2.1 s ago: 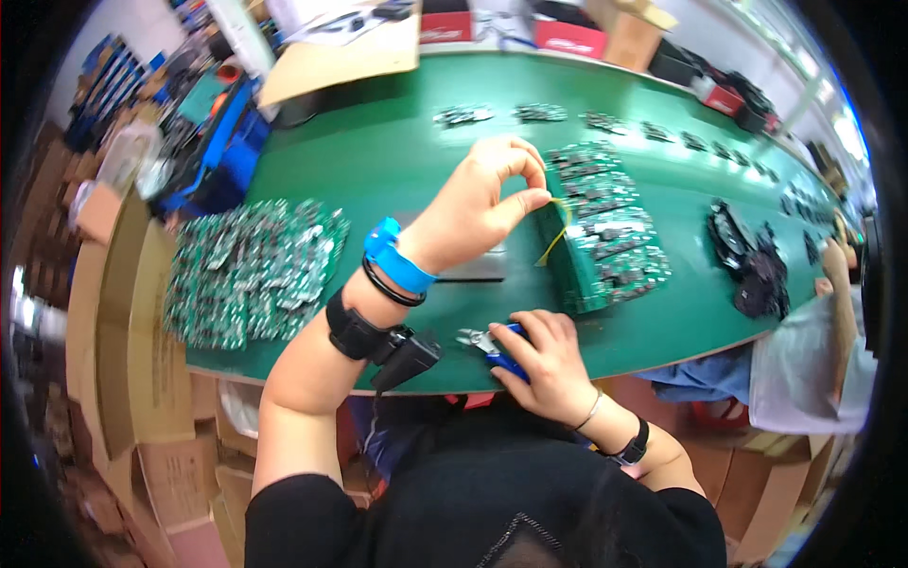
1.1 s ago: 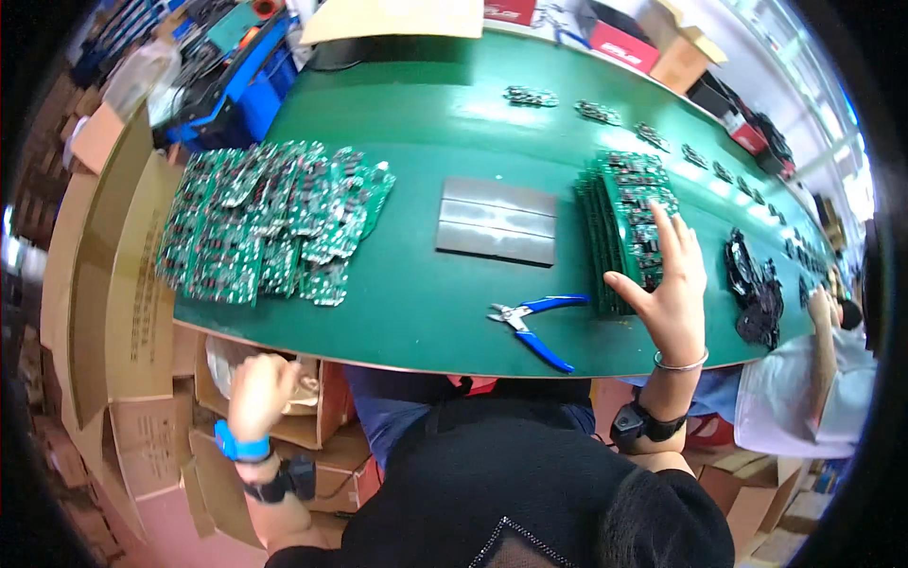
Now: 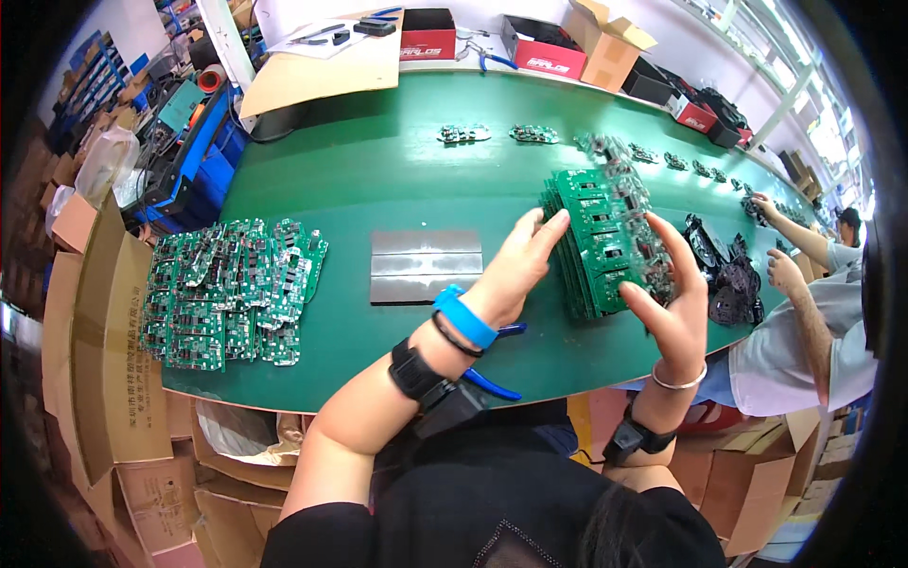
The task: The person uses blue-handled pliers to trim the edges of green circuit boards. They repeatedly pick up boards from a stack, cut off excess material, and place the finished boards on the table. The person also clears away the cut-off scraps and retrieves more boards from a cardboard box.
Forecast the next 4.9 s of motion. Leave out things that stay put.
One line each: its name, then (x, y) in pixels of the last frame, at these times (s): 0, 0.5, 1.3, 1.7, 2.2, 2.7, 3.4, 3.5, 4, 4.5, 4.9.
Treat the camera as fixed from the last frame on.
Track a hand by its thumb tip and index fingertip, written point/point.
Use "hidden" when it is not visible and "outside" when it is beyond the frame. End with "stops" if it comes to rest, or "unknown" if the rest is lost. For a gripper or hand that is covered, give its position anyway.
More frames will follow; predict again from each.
blue-handled pliers: (490, 366) (490, 366) (436, 303) (404, 298) (408, 299) (411, 297) (430, 307) (431, 308) (409, 326) stops
green circuit board panel: (633, 216) (349, 277) (363, 341) (367, 347) (371, 348) (373, 347) (350, 346) (352, 346) (359, 336) stops
left hand: (558, 205)/(556, 204) (299, 263)/(345, 241) (310, 317)/(366, 298) (321, 321)/(361, 296) (327, 321)/(367, 292) (330, 322)/(365, 294) (288, 320)/(345, 289) (289, 319)/(347, 288) (301, 318)/(354, 291) stops
right hand: (626, 292)/(647, 217) (501, 398)/(498, 307) (446, 335)/(425, 284) (436, 317)/(412, 264) (445, 319)/(418, 264) (448, 317)/(422, 267) (454, 326)/(437, 281) (454, 329)/(438, 282) (447, 347)/(422, 291) (443, 350)/(415, 296) (443, 348)/(414, 294)

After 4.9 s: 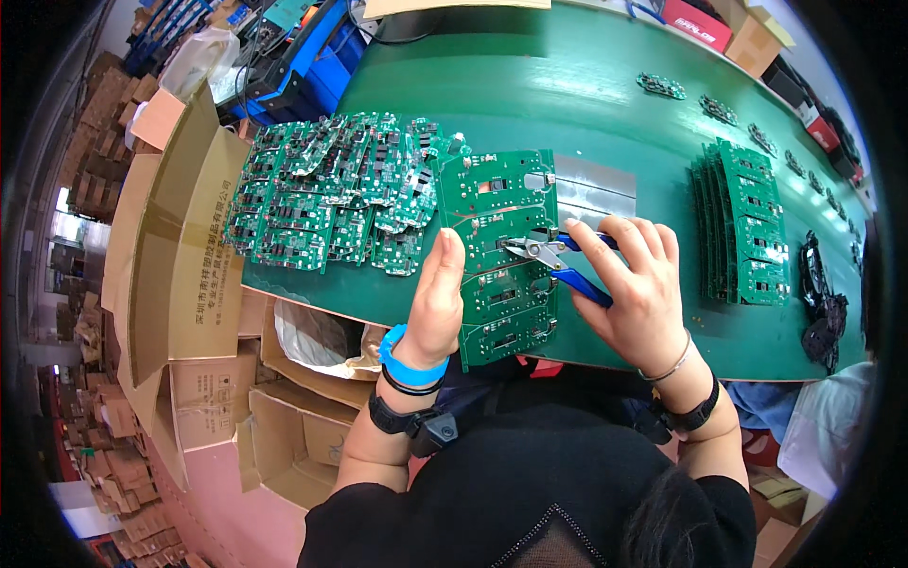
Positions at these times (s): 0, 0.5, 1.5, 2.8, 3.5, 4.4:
blue-handled pliers: (555, 260) (592, 242) (553, 290) (545, 284) (575, 266) (598, 282)
green circuit board panel: (502, 258) (485, 262) (487, 244) (480, 241) (479, 247) (474, 238)
left hand: (439, 224)/(495, 202) (409, 223)/(487, 207) (413, 204)/(483, 184) (413, 200)/(475, 175) (402, 208)/(476, 193) (397, 198)/(477, 177)
right hand: (585, 292)/(575, 225) (600, 272)/(605, 216) (581, 316)/(573, 251) (578, 315)/(566, 249) (588, 291)/(591, 236) (610, 306)/(616, 245)

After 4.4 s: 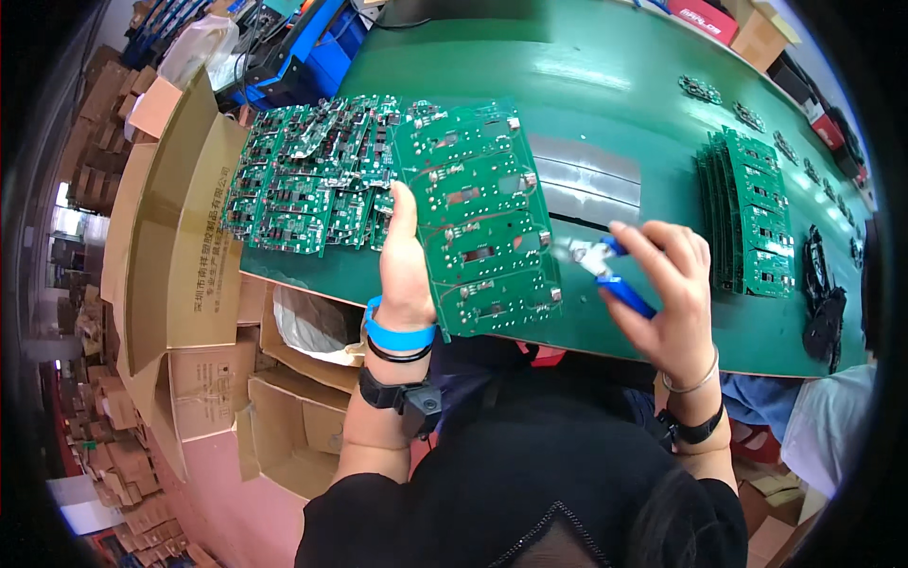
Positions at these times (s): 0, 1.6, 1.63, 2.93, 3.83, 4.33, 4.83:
blue-handled pliers: (602, 267) (607, 245) (606, 242) (627, 284) stops
green circuit board panel: (475, 220) (469, 230) (473, 236) (516, 233) (604, 155) (588, 131) (587, 116)
left hand: (396, 180)/(479, 159) (389, 186)/(470, 166) (395, 190)/(473, 170) (483, 205)/(514, 166) (583, 145)/(620, 129) (602, 123)/(591, 89) (599, 89)/(583, 84)
right hand: (614, 292)/(620, 229) (610, 279)/(619, 226) (611, 272)/(619, 221) (609, 256)/(614, 255) (619, 224)/(634, 221) (635, 129)/(636, 94) (643, 159)/(640, 160)

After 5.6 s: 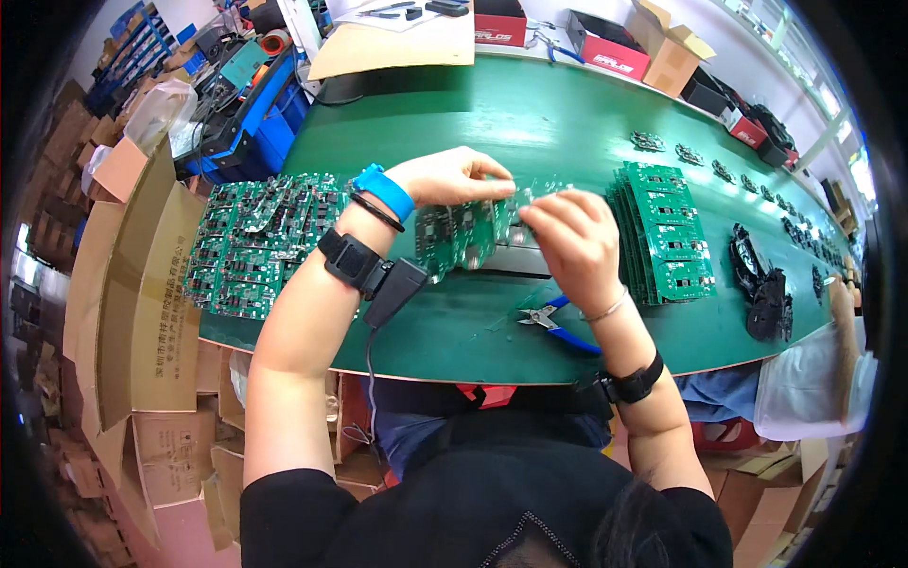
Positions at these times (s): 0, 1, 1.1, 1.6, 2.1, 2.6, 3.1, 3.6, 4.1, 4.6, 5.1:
green circuit board panel: (490, 224) (501, 194) (497, 194) hidden hidden hidden hidden hidden hidden hidden hidden
small green circuit board: hidden hidden hidden (414, 176) (408, 62) (522, 135) (519, 138) (470, 101) (415, 66) (388, 112) (404, 109)
small green circuit board: hidden hidden hidden (448, 156) (441, 37) (525, 122) (454, 123) (454, 123) (454, 123) (459, 121) (482, 113)
small green circuit board: hidden hidden hidden (517, 130) (651, 21) (616, 121) (570, 123) stops
small green circuit board: hidden hidden hidden (564, 183) (710, 73) (636, 142) stops
left hand: (506, 182)/(503, 189) (486, 178)/(472, 174) (483, 177)/(468, 174) (454, 135)/(443, 123) (436, 18)/(422, 12) (521, 113)/(506, 106) (524, 109)/(501, 105) (439, 108)/(428, 103) (428, 75)/(420, 67) (391, 108)/(386, 108) (459, 211)/(443, 199)
right hand: (538, 226)/(528, 209) (520, 170)/(531, 170) (517, 170)/(529, 173) (541, 130)/(552, 127) (655, 29)/(648, 18) (610, 125)/(603, 122) (608, 121)/(591, 119) (547, 104)/(536, 98) (453, 79)/(461, 67) (465, 132)/(471, 105) (569, 119)/(565, 99)

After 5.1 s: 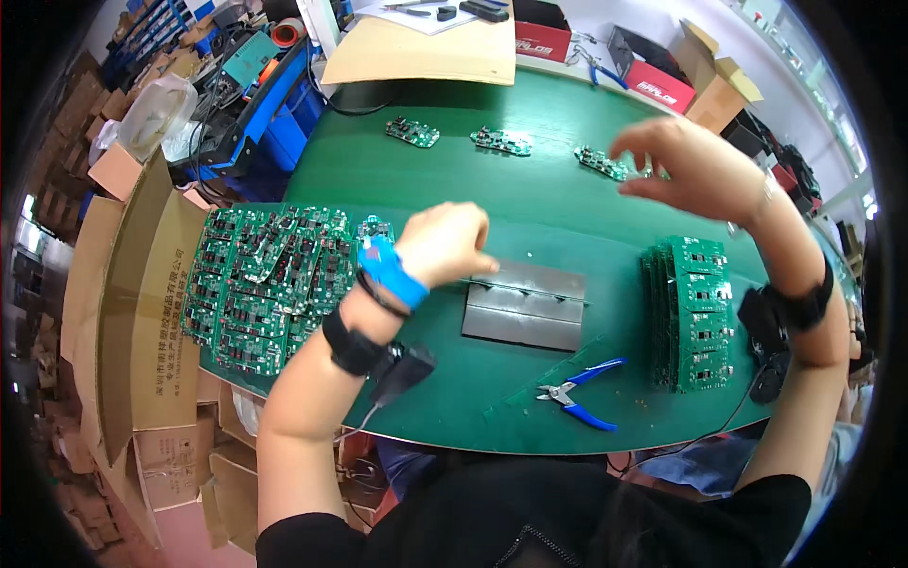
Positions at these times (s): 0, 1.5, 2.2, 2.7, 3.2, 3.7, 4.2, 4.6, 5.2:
blue-handled pliers: (575, 393) (562, 393) (599, 375) (522, 353) (529, 355) (529, 353) (543, 368) (543, 365) (511, 381)
green circuit board panel: (701, 312) (438, 336) (455, 356) (461, 372) (466, 373) (468, 374) (434, 370) (446, 367) (459, 364)
left hand: (486, 262)/(469, 244) (358, 300)/(426, 274) (397, 322)/(459, 309) (423, 350)/(457, 317) (432, 355)/(464, 325) (436, 356)/(468, 328) (378, 335)/(440, 315) (383, 333)/(449, 315) (415, 342)/(454, 313)
right hand: (628, 187)/(625, 159) (560, 380)/(567, 336) (587, 412)/(583, 363) (539, 369)/(542, 321) (545, 373)/(550, 322) (545, 369)/(551, 324) (552, 379)/(558, 341) (551, 378)/(563, 335) (534, 397)/(535, 349)

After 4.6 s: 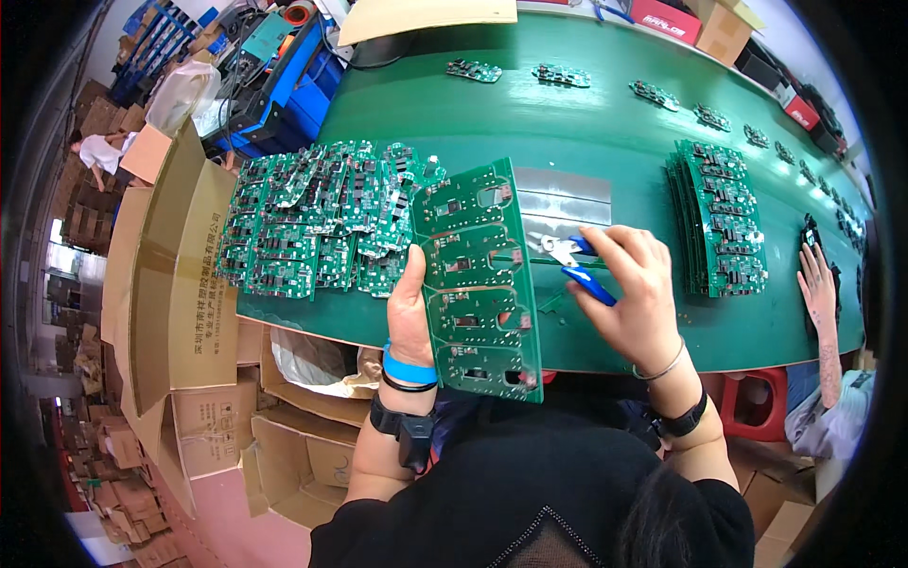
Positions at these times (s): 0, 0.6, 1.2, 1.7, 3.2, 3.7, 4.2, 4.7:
blue-handled pliers: (575, 260) (541, 273) (543, 271) (538, 268) (588, 257) (532, 303) (531, 299) (575, 258)
green circuit board panel: (478, 280) (489, 275) (487, 272) (484, 270) (473, 268) (469, 263) (466, 259) (476, 282)
left hand: (410, 242)/(476, 221) (439, 237)/(478, 213) (437, 238)/(474, 217) (431, 236)/(468, 218) (400, 233)/(465, 214) (407, 225)/(452, 204) (404, 222)/(449, 200) (413, 235)/(479, 221)
right hand: (587, 282)/(592, 229) (570, 301)/(563, 238) (569, 303)/(559, 241) (563, 293)/(553, 232) (593, 288)/(600, 231) (561, 326)/(550, 266) (565, 325)/(546, 267) (584, 283)/(588, 233)

